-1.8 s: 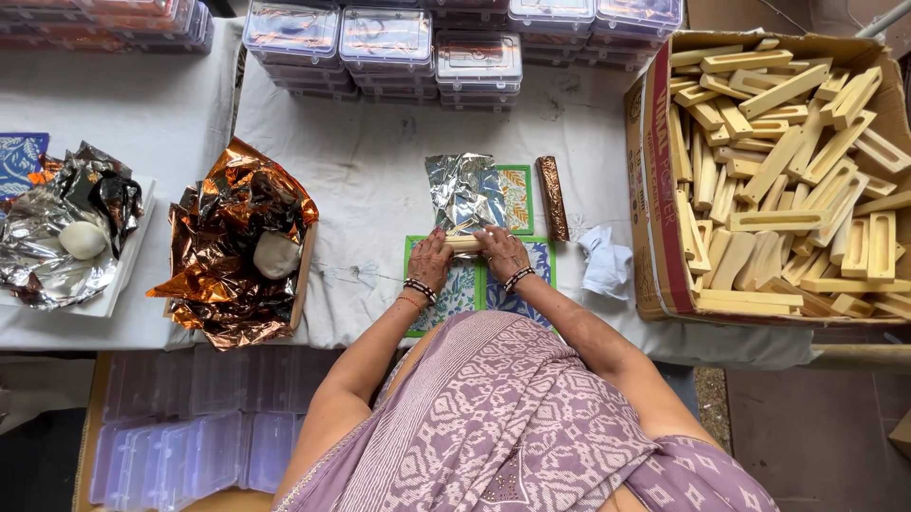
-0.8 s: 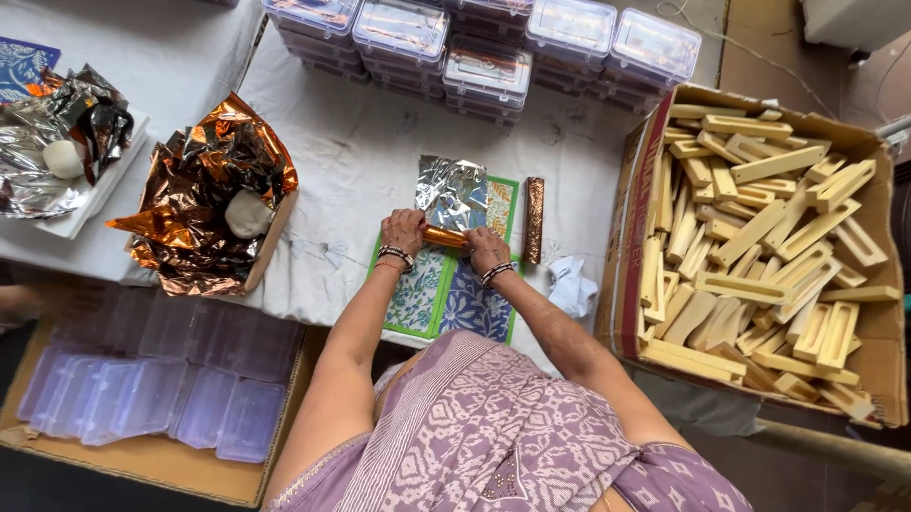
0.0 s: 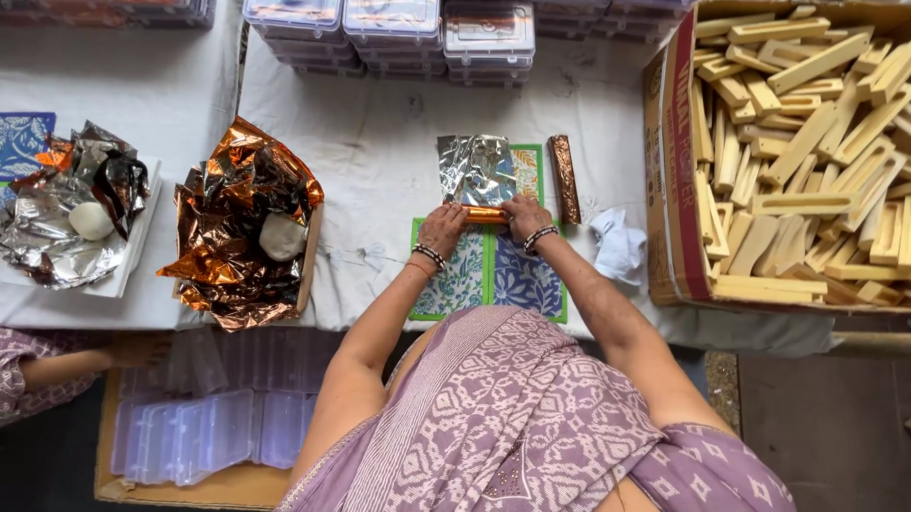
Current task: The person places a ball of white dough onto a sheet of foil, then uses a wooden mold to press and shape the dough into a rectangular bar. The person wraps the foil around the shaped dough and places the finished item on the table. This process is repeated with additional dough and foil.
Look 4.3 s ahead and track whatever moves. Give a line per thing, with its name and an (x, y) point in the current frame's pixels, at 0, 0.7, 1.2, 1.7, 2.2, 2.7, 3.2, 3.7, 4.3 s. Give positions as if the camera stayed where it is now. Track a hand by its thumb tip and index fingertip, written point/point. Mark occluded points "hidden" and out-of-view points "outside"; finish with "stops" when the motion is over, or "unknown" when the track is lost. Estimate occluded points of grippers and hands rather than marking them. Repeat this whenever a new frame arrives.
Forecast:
copper and silver foil sheet: (475, 179) (479, 178) (480, 180) (475, 179) (477, 185) (478, 188) (480, 190) (480, 197) (482, 202)
left hand: (461, 225)/(466, 209) (459, 213)/(466, 201) (462, 211)/(467, 194) (460, 203)/(465, 186) (460, 211)/(462, 196) (458, 201)/(466, 182) (457, 202)/(465, 186) stops
right hand: (505, 212)/(500, 209) (496, 223)/(498, 205) (509, 207)/(496, 199) (495, 200)/(497, 189) (503, 208)/(493, 196) (502, 200)/(495, 192) (506, 207)/(491, 192) (506, 201)/(498, 193) (500, 204)/(499, 194)

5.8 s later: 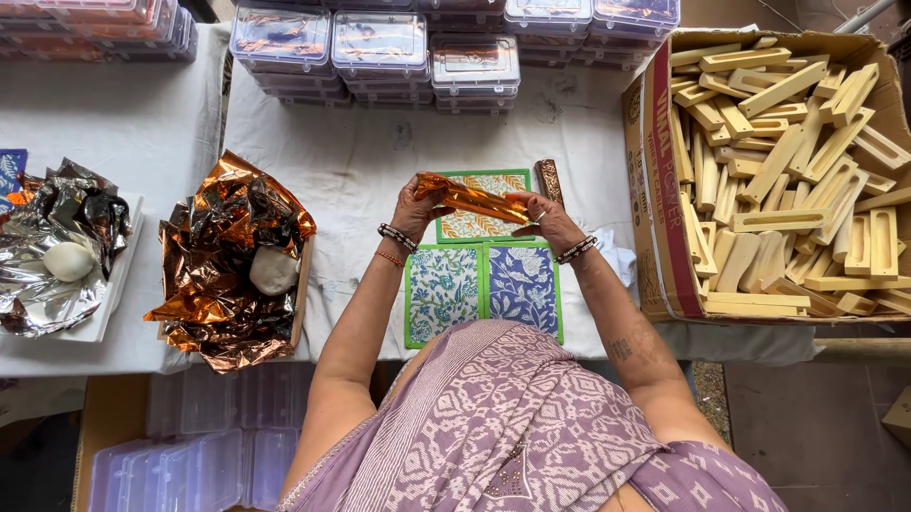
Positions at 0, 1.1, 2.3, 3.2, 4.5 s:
copper and silver foil sheet: (475, 201) (479, 202) (485, 201) (572, 196) (563, 195)
left hand: (445, 192)/(441, 180) (455, 195)/(451, 183) (443, 191)/(442, 185) (406, 209)/(408, 208) (215, 206)/(209, 205)
right hand: (530, 197)/(507, 196) (514, 207)/(511, 190) (531, 209)/(526, 193) (583, 220)/(587, 220) (578, 222)/(576, 216)

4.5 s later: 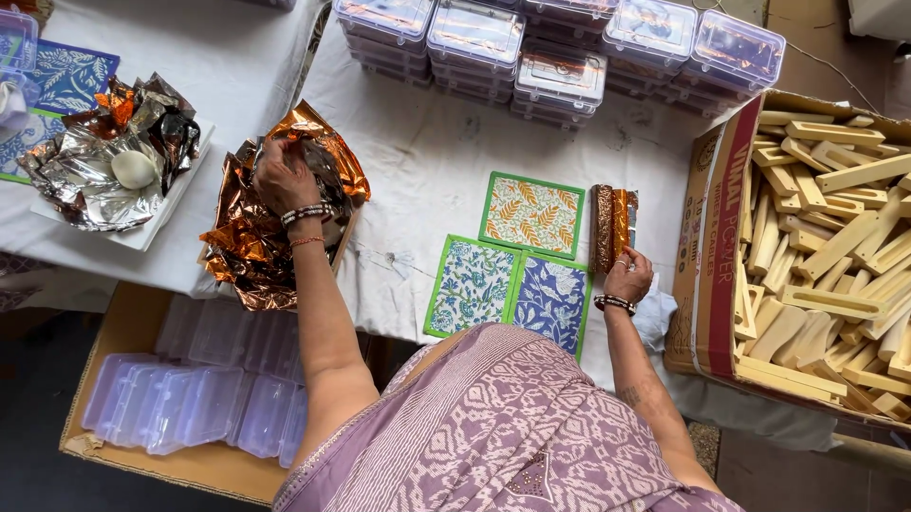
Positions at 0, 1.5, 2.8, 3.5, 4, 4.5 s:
pair of slotted pale wooden blocks: hidden hidden hidden (660, 178) (519, 208) (527, 218)
left hand: (291, 150)/(287, 148) (482, 255)/(494, 242) (484, 238)/(489, 228) (496, 233)/(498, 223) (511, 200)/(515, 194) (524, 212)/(529, 208)
right hand: (626, 254)/(626, 248) (677, 217)/(678, 214) (731, 238)/(751, 246) (654, 213)/(659, 196) (551, 217)/(544, 214) (544, 216)/(541, 203)

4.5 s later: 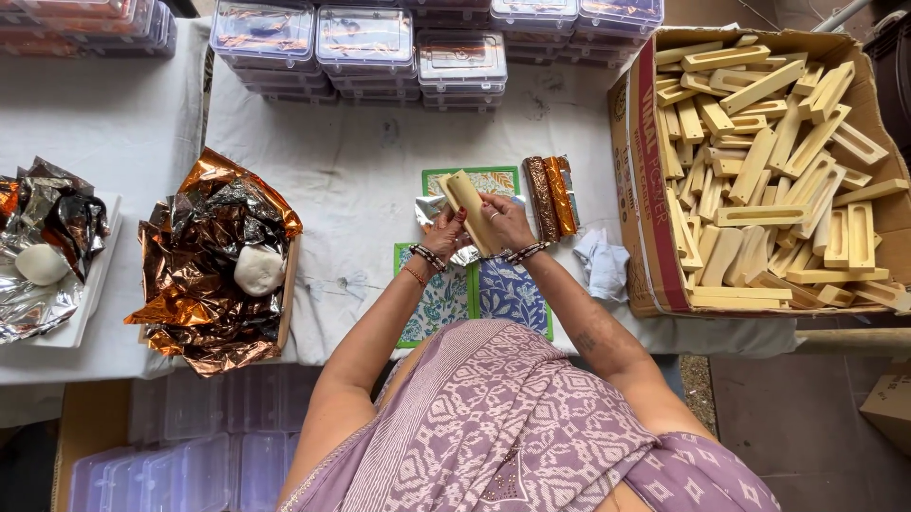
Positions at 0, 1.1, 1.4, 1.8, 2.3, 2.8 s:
copper and silver foil sheet: (453, 228) (457, 207) (459, 211) (461, 211) (461, 207) (467, 198)
pair of slotted pale wooden blocks: (468, 212) (518, 223) (508, 204) (507, 196) (505, 207) (464, 233)
left hand: (463, 207)/(468, 201) (438, 239)/(433, 231) (466, 255)/(463, 245) (459, 267)/(465, 243) (464, 263)/(468, 240) (439, 242)/(428, 206)
right hand: (484, 206)/(478, 193) (521, 224)/(521, 217) (510, 220)/(518, 206) (511, 210)/(517, 190) (513, 222)/(518, 202) (478, 248)/(471, 223)

